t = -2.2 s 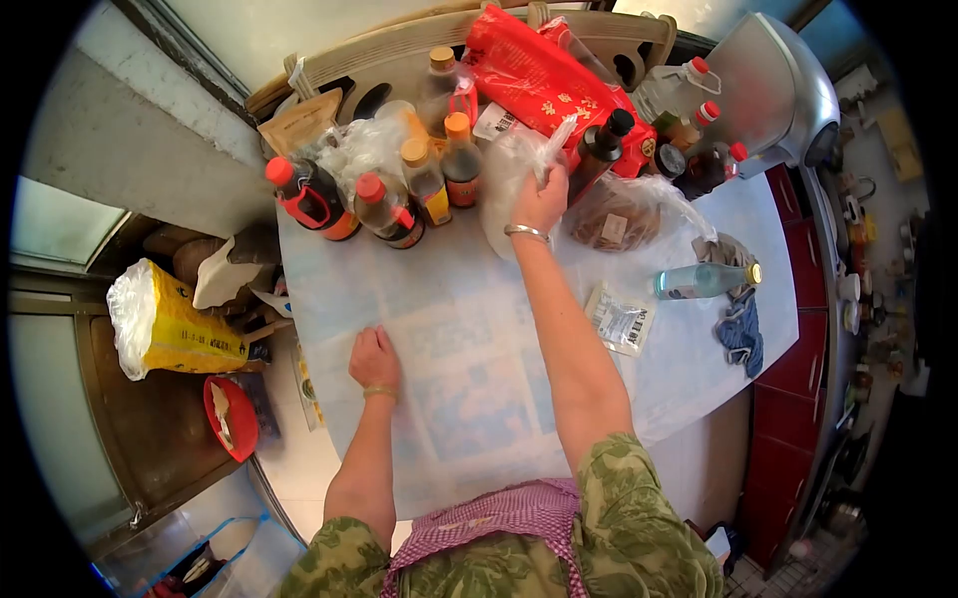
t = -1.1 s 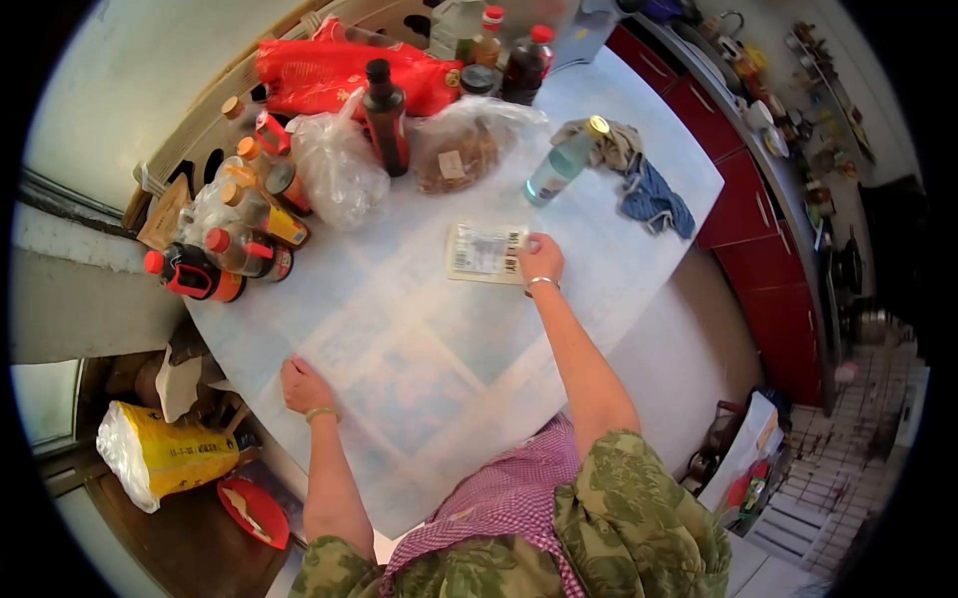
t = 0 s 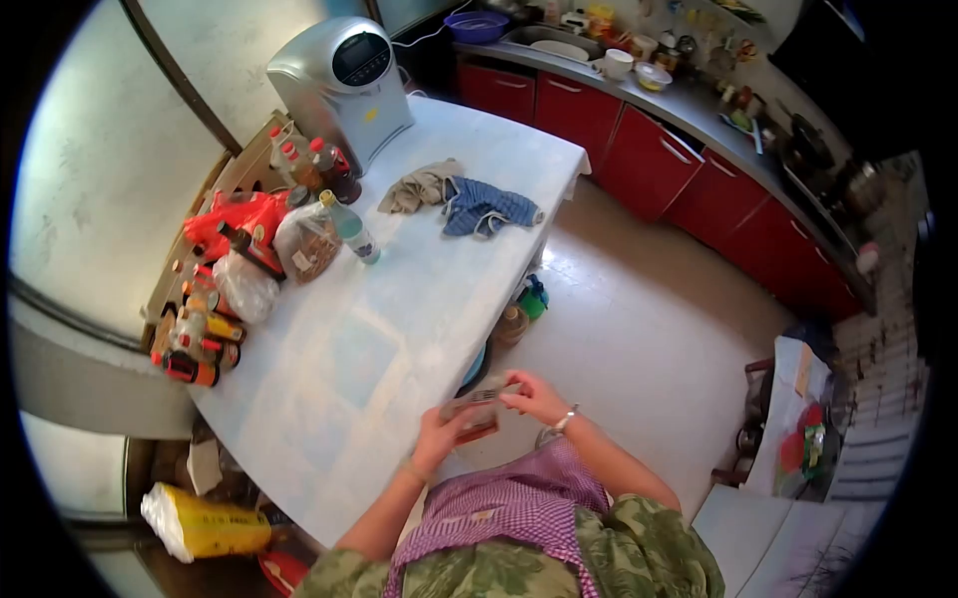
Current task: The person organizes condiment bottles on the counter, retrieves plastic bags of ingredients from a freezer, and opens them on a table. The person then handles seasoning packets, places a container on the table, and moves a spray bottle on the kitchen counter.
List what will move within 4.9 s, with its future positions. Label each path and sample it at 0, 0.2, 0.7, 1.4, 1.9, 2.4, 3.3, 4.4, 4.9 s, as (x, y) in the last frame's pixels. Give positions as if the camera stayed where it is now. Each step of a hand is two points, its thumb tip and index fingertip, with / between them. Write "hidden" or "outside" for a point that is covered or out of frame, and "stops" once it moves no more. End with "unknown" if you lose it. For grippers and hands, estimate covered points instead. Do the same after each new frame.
white and orange seasoning packet: (474, 414) (603, 400) (713, 269) (741, 125) (724, 37) outside outside hidden hidden
left hand: (470, 411)/(475, 408) (594, 399)/(591, 393) (617, 296)/(614, 298) (650, 165)/(644, 169) unknown
right hand: (500, 396)/(495, 383) (602, 388)/(595, 379) (719, 269)/(712, 274) (753, 132)/(746, 134) (737, 43)/(731, 43) outside outside (607, 98)/(599, 100) (513, 184)/(487, 175)

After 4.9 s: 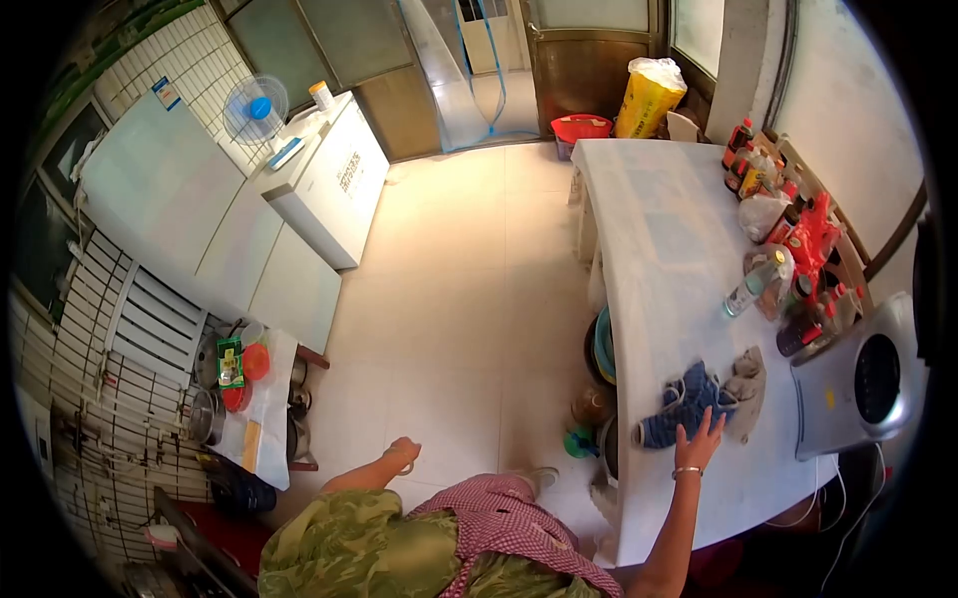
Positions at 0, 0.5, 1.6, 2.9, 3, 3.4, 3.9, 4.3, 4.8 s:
blue striped cloth: (687, 407) (691, 429) (711, 462) stops
left hand: (421, 449)/(413, 453) (513, 442)/(510, 445) (384, 424)/(383, 423) (348, 243)/(346, 246) (326, 195)/(327, 200) (321, 130)/(316, 130) (313, 120)/(310, 118) (307, 108)/(304, 107) (323, 103)/(310, 109)
right hand: (682, 431)/(711, 408) (709, 433)/(716, 429) (679, 368)/(689, 352) (361, 139)/(360, 140) (351, 126)/(351, 126) (331, 104)/(332, 103) (319, 100)/(324, 87) (326, 101)/(328, 92) (333, 104)/(325, 106)

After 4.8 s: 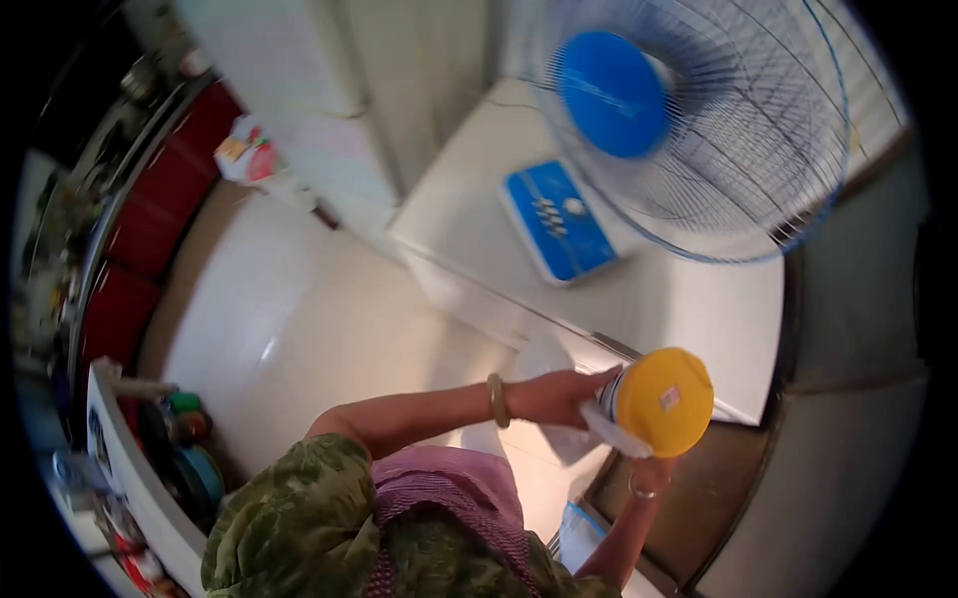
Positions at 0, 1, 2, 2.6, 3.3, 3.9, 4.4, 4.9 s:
can with yellow lid: (653, 401) (134, 416) (114, 505) (117, 529) stops
small plastic bag of white powder: (561, 401) (158, 480) (141, 566) (152, 565) stops
left hand: (589, 431)/(622, 363) (136, 462)/(117, 442) (131, 566)/(132, 567) (150, 573)/(149, 577) (127, 512)/(129, 513) (111, 445)/(114, 446) (109, 388)/(111, 390) (84, 323)/(86, 324)
right hand: (624, 438)/(657, 401) (144, 438)/(135, 400) (110, 511)/(104, 496) (118, 538)/(107, 523) (139, 451)/(141, 443) (165, 377)/(171, 375) (178, 343)/(184, 345) (215, 390)/(218, 398)

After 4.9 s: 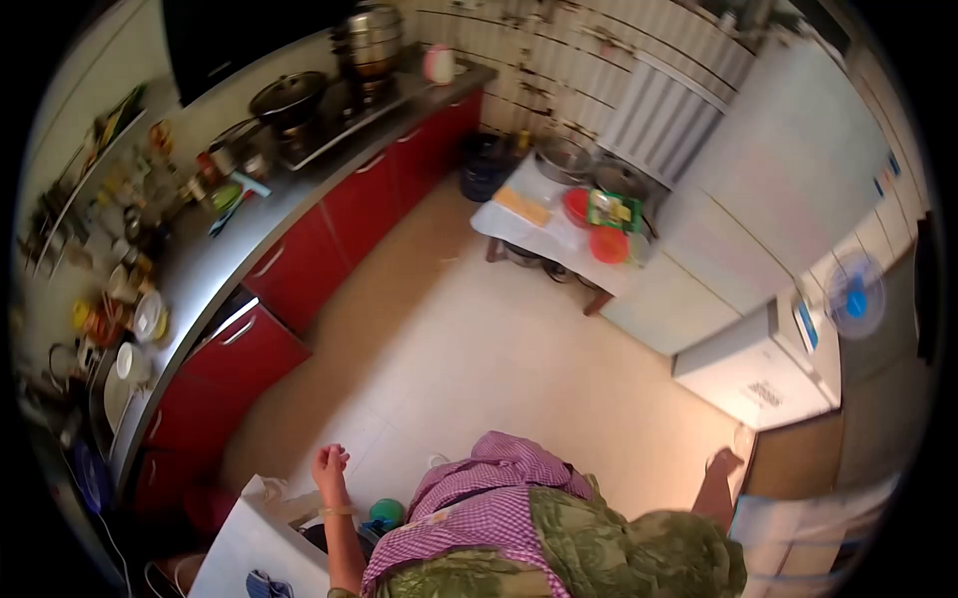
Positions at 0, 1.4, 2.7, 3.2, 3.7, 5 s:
blue squeegee: (238, 199) (238, 199) (238, 199) (202, 245) stops
green spray bottle: (226, 196) (226, 196) (226, 196) (226, 196) (226, 196) (204, 200)
red cabinet door: (251, 350) (251, 350) (251, 350) (251, 350) (243, 329) hidden
left hand: (333, 447)/(336, 448) (217, 286)/(219, 289) (209, 470)/(218, 493) (225, 343)/(235, 352) (194, 274)/(189, 277) (202, 192)/(189, 192)
right hand: (705, 454)/(713, 457) (282, 213)/(283, 212) (173, 272)/(169, 270) (219, 234)/(215, 227) (241, 208)/(240, 204) (196, 193)/(196, 191)

